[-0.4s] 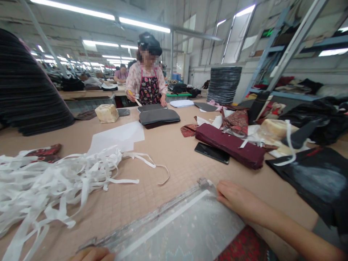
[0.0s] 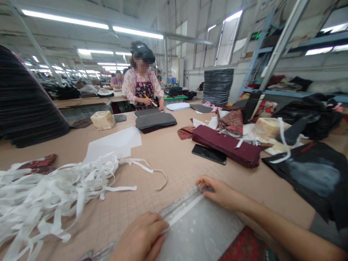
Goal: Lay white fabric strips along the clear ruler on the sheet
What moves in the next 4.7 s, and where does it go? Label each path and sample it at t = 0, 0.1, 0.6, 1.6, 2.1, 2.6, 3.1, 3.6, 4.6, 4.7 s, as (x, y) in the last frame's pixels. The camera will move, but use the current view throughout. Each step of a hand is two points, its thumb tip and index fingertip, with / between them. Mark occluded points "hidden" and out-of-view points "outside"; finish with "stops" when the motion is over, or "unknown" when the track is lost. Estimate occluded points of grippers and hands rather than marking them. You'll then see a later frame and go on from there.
translucent grey sheet with clear ruler edge: (190, 233) (193, 231) (191, 234) (170, 251) (176, 242) (158, 260) outside outside (150, 259) (154, 259)
left hand: (166, 227)/(176, 225) (179, 217)/(187, 207) (190, 205)/(193, 207) unknown
right hand: (208, 194)/(198, 186) (208, 194)/(199, 188) (209, 194)/(204, 196) (209, 200)/(201, 206) outside outside outside outside outside outside

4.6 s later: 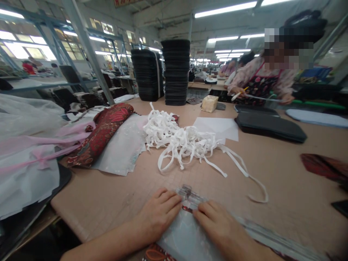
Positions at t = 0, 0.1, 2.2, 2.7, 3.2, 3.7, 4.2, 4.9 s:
tangled bundle of white fabric strips: (177, 140) (177, 140) (177, 140) (177, 140) (177, 137) (171, 136) (177, 138) (178, 138)
translucent grey sheet with clear ruler edge: (228, 243) (233, 249) outside (248, 243) (185, 190) stops
right hand: (202, 219)/(194, 216) (220, 243)/(207, 228) outside outside (274, 198)/(266, 197) (247, 160)/(249, 160) (273, 165)/(268, 168) (281, 188)/(271, 187)

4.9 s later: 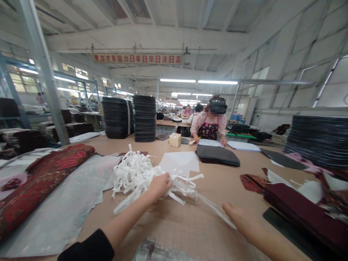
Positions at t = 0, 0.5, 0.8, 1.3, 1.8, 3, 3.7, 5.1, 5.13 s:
tangled bundle of white fabric strips: (144, 178) (152, 191) (147, 191) (156, 159) (157, 167) (152, 164) (169, 182) (163, 163) (160, 163)
left hand: (172, 184)/(170, 182) (151, 176)/(154, 169) (133, 177)/(128, 170) (114, 145)/(110, 143) (130, 156)/(126, 157) (115, 157)/(112, 157) (143, 162)/(143, 159) (145, 161)/(146, 150) (142, 159)/(144, 148)
right hand: (230, 213)/(225, 214) (171, 181)/(169, 175) (167, 189)/(161, 183) (217, 171)/(215, 171) (184, 177)/(183, 176) (187, 171)/(184, 173) (182, 166)/(183, 161) unknown

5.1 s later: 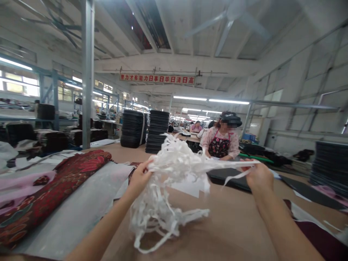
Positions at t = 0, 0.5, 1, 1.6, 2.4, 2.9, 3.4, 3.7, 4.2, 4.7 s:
tangled bundle of white fabric strips: (171, 178) (190, 173) (189, 165) (197, 194) (247, 209) (228, 182) (211, 184) (187, 188) (154, 199) (157, 197)
left hand: (157, 172)/(159, 161) (175, 162)/(184, 157) (164, 160)/(174, 153) (194, 180)/(192, 175) (213, 211)/(209, 200) (171, 150)/(170, 144) (149, 160)/(149, 152) (141, 166)/(142, 159) (169, 200)/(168, 194) (163, 199)/(166, 191)
right hand: (243, 157)/(238, 156) (215, 166)/(213, 165) (223, 168)/(225, 168) (221, 194)/(214, 182) (287, 190)/(276, 189) (287, 195)/(280, 197) (258, 183)/(251, 189) (233, 192)/(231, 194) (191, 211)/(191, 214) (186, 204)/(188, 201)

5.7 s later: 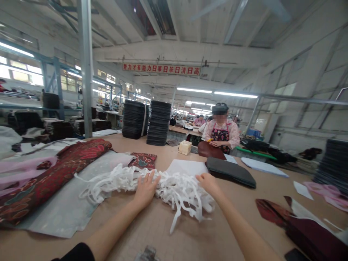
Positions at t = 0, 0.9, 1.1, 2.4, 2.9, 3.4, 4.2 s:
tangled bundle of white fabric strips: (160, 186) (159, 185) (158, 186) (162, 175) (155, 178) (159, 176) (147, 182)
left hand: (152, 186)/(159, 177) (151, 186)/(157, 183) (151, 186)/(155, 183) (142, 173)/(148, 168) (145, 175)/(150, 172) (139, 166)/(145, 164) (174, 193)/(175, 190)
right hand: (195, 176)/(196, 179) (198, 187)/(194, 183) (197, 187)/(195, 188) (229, 169)/(226, 173) (195, 175)/(194, 175) (203, 173)/(205, 175) (184, 189)/(183, 194)

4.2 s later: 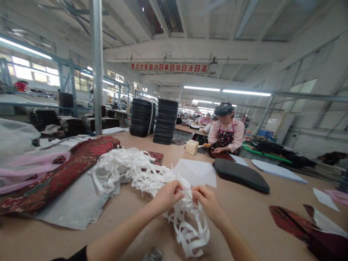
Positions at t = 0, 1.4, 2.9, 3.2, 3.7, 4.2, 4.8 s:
left hand: (182, 194)/(183, 190) (173, 169)/(175, 176) (180, 191)/(181, 193) (172, 182)/(174, 184) (179, 186)/(180, 189) (184, 191)/(185, 193) (188, 197)/(189, 201)
right hand: (193, 190)/(192, 196) (196, 195)/(188, 186) (189, 199)/(185, 199) (193, 195)/(188, 196) (194, 192)/(190, 188) (195, 189)/(192, 192) (193, 198)/(195, 204)

